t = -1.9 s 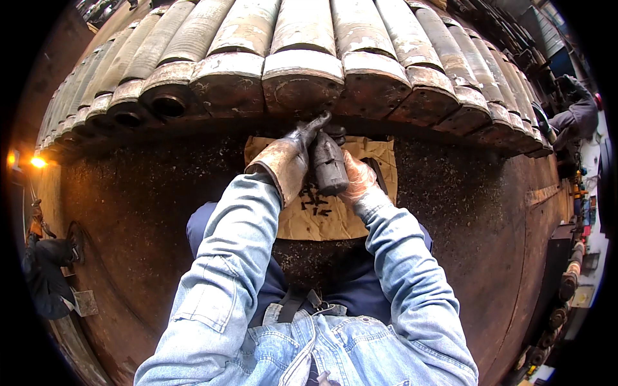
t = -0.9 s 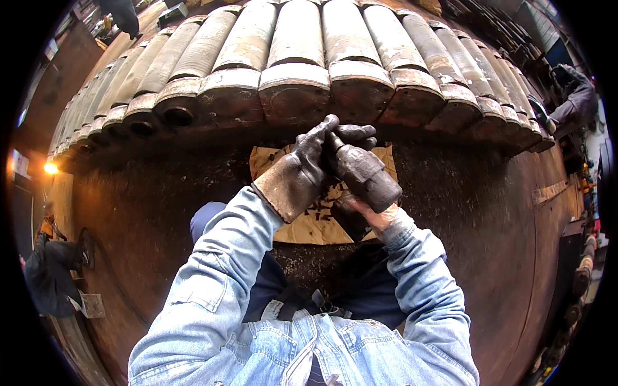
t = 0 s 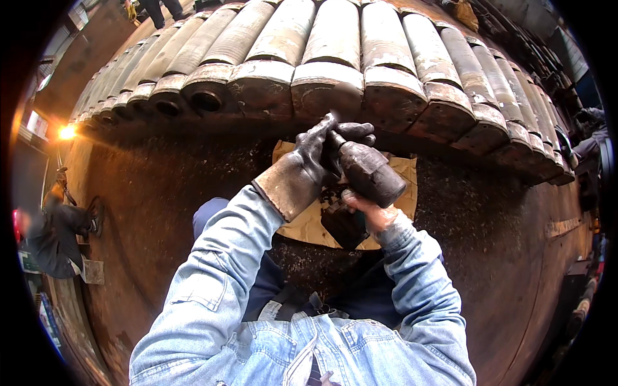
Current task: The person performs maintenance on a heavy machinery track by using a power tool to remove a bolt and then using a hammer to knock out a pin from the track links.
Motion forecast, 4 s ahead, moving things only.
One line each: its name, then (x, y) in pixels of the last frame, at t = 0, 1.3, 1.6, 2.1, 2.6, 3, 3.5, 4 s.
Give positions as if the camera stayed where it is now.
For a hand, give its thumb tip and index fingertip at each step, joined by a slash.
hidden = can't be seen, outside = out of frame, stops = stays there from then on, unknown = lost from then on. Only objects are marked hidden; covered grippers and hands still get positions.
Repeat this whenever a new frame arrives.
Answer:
cordless impact wrench: (369, 174) (366, 168) (365, 163) (348, 145) (334, 126) (330, 130) (331, 129) (310, 131)
left hand: (337, 113)/(368, 131) (329, 123)/(336, 132) (332, 139)/(330, 134) (266, 100)/(277, 100) (233, 84)/(255, 86) (221, 86)/(246, 88) (219, 85)/(244, 87) (209, 92)/(236, 92)
right hand: (347, 198)/(345, 179) (343, 191)/(344, 173) (343, 181)/(345, 175) (324, 165)/(327, 165) (306, 140)/(312, 131) (305, 140)/(310, 135) (300, 141)/(304, 133) (299, 141)/(312, 123)

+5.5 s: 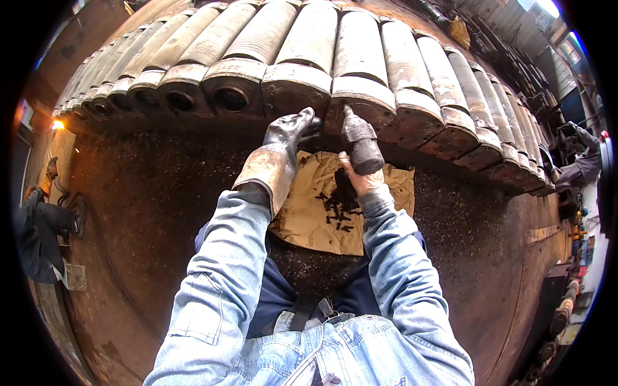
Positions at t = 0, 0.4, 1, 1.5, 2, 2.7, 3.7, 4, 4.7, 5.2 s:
cordless impact wrench: (360, 144) (363, 147) (393, 181) (414, 206) (395, 200) (392, 188) (367, 167) (357, 169) (346, 169) (343, 172)
left hand: (309, 108)/(312, 114) (326, 106)/(331, 114) (381, 120)/(396, 141) (396, 154)/(404, 158) (381, 143)/(392, 158) (351, 160)/(351, 159) (301, 107)/(309, 109) (301, 106)/(310, 109) (288, 105)/(302, 110) (284, 107)/(298, 111)
right hand: (341, 146)/(347, 131) (341, 163)/(347, 141) (371, 199)/(378, 164) (389, 223)/(401, 186) (372, 221)/(379, 189) (371, 202)/(374, 192) (345, 176)/(345, 172) (336, 175)/(340, 172) (324, 173)/(326, 173) (333, 174)/(334, 169)

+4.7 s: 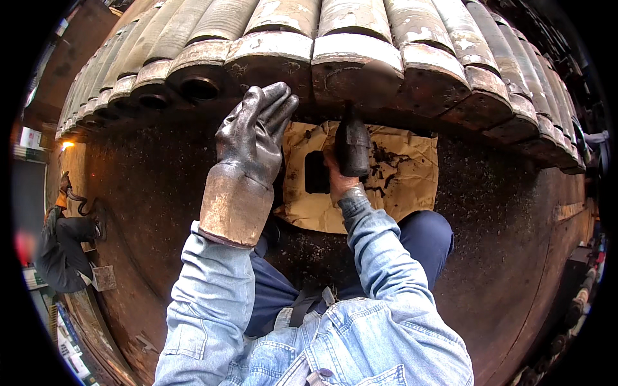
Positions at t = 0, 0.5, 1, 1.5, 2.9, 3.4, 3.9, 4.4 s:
cordless impact wrench: (352, 146) (352, 147) (350, 149) (361, 158) (396, 174) (393, 169) (398, 165) (371, 148)
left hand: (251, 89)/(276, 89) (246, 93)/(269, 92) (270, 93)/(280, 95) (337, 105)/(336, 109) (359, 112)/(380, 117) (363, 109)/(380, 110) (354, 102)/(361, 106) (299, 106)/(304, 112)
right hand: (326, 153)/(329, 152) (339, 150)/(341, 144) (346, 149)/(344, 142) (336, 168)/(349, 140) (368, 196)/(378, 156) (369, 191)/(371, 176) (371, 188)/(373, 176) (346, 171)/(348, 164)

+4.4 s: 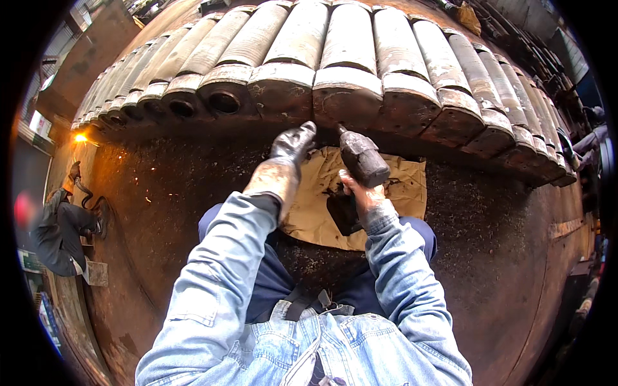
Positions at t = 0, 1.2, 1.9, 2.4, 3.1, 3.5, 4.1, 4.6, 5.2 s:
cordless impact wrench: (362, 159) (328, 153) (327, 153) (330, 156) (341, 159) (354, 160) (392, 166) (384, 145) (382, 145)
left hand: (307, 124)/(310, 131) (274, 115)/(281, 115) unknown
right hand: (341, 177)/(343, 172) (327, 150)/(322, 150) (332, 149)/(328, 149) (324, 165)/(334, 153) (337, 162)/(337, 155) (337, 169)/(342, 158) (368, 174)/(382, 145) (361, 157)/(368, 146) (360, 154)/(373, 135)

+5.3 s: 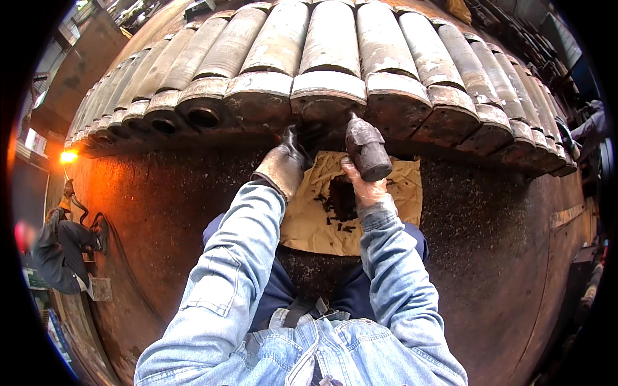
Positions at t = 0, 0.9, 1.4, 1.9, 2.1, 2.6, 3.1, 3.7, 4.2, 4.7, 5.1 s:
cordless impact wrench: (366, 150) (366, 148) (367, 147) (377, 160) (378, 163) (395, 169) (420, 184) (420, 194) (423, 200) stops
square metal bearing cover plate: (327, 114) (327, 114) (327, 114) (331, 114) (330, 114) (334, 123) (330, 142) (329, 157) (323, 160) (328, 160) (336, 159)
left hand: (324, 125)/(324, 127) (321, 142)/(319, 143) (309, 133)/(310, 136) (301, 108)/(307, 109) (301, 98)/(306, 99) (302, 103)/(311, 101) (296, 123)/(305, 119) (299, 147)/(310, 139) (299, 172)/(309, 158) (303, 179)/(311, 166) (314, 174)/(321, 163)
right hand: (343, 164)/(355, 143) (343, 160)/(352, 142) (344, 159)/(355, 142) (353, 174)/(361, 166) (354, 176)/(362, 167) (369, 185)/(382, 148) (392, 198)/(399, 180) (393, 209)/(399, 189) (396, 219)/(400, 200) stops

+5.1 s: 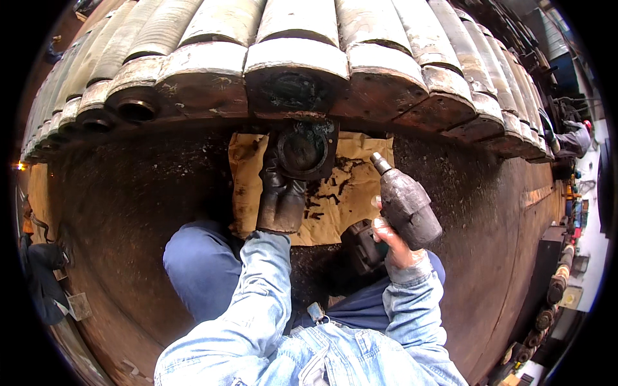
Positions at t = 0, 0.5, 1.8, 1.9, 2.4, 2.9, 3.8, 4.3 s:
cordless impact wrench: (408, 208) (418, 213) (444, 215) (440, 214) (435, 211) (431, 208) (444, 208) (431, 196)
square metal bearing cover plate: (303, 150) (315, 174) (366, 63) (366, 55) (341, 16) (352, 22) stops
left hand: (276, 169)/(283, 153) (277, 173)/(289, 158) (291, 114)/(292, 121) (292, 82)/(298, 91) outside outside (218, 171)/(210, 149) (207, 175)/(186, 157)
right hand: (379, 226)/(384, 202) (386, 233)/(391, 205) (411, 236)/(425, 199) (407, 235)/(418, 201) (404, 231)/(412, 198) (392, 224)/(415, 189) (409, 220)/(416, 198) (396, 207)/(405, 182)

